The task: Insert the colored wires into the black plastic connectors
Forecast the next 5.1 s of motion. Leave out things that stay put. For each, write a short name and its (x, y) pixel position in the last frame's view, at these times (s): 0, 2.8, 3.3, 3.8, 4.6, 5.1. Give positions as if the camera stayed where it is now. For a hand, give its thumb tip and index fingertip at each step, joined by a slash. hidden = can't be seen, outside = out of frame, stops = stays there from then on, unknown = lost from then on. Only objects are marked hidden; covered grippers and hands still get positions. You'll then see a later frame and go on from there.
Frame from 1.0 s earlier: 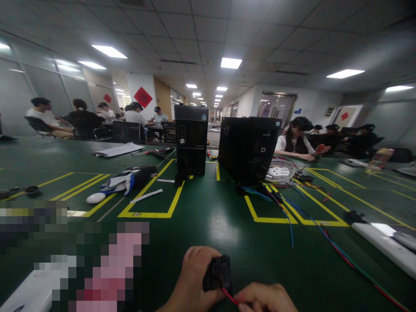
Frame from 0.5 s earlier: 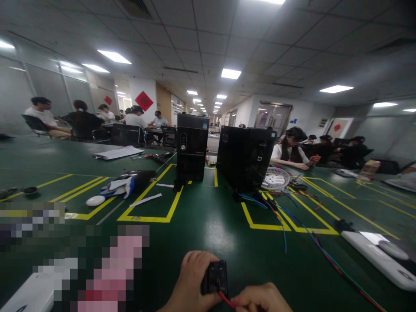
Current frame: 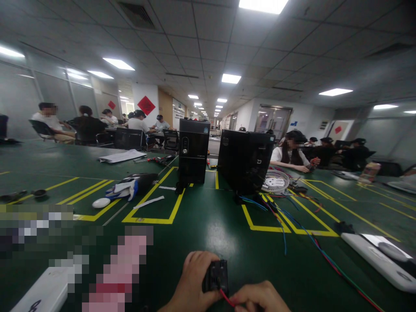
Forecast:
red wire: (229, 301) hidden (230, 297) (229, 300) (306, 302) (373, 304)

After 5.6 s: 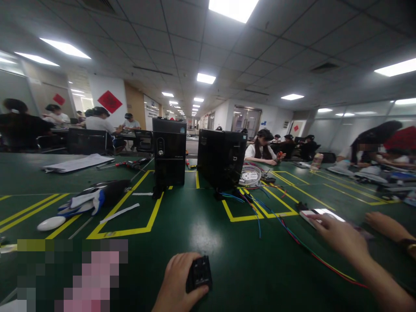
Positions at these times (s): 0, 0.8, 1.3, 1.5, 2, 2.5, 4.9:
black plastic connector: (200, 274) (201, 274) (203, 272) (204, 264) (208, 203) stops
red wire: (303, 245) (289, 229) hidden hidden hidden hidden hidden
black plastic connector: (219, 195) (219, 195) (219, 195) (219, 195) (219, 195) (219, 195) (202, 277)
blue and green wire: (231, 198) (231, 198) (231, 198) (231, 198) (231, 198) hidden (208, 295)
left hand: (201, 287)/(204, 262) (201, 287)/(203, 260) (207, 285)/(201, 251) (206, 283)/(194, 241) (204, 276)/(194, 240) (206, 274)/(198, 245) (205, 290)/(206, 261)

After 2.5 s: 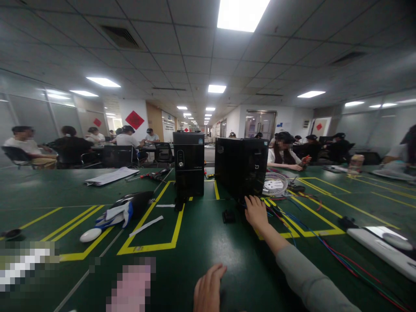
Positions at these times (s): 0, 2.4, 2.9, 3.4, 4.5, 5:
black plastic connector: (242, 204) (234, 309) (232, 307) stops
left hand: (239, 307)/(225, 268) outside/(238, 292) outside/(236, 291) outside/(235, 290) outside/(236, 290) outside/(235, 289)

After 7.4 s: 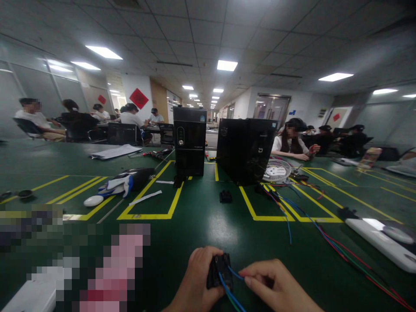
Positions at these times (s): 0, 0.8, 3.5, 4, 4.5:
blue wire: (239, 276) (237, 278) (320, 221) (252, 195) (234, 193)
blue and green wire: (231, 297) (229, 295) (229, 293) (227, 287) (224, 284)
right hand: (246, 277)/(239, 281) (246, 283)/(237, 285) (314, 227)/(326, 211) (250, 189)/(250, 188) (231, 193)/(232, 190)

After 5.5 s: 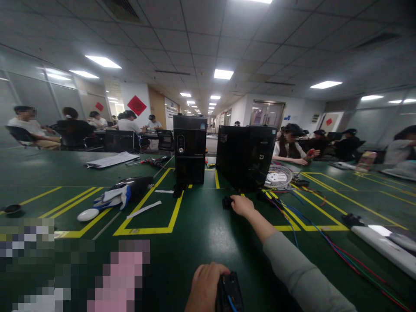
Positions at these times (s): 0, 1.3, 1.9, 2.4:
blue wire: (233, 201) (250, 208) stops
blue and green wire: (232, 304) outside outside outside
left hand: outside/(228, 276) (228, 308)/(232, 280) (231, 311)/(232, 281) (232, 311)/(231, 281)
right hand: (230, 203)/(231, 199) outside/(235, 309) outside outside

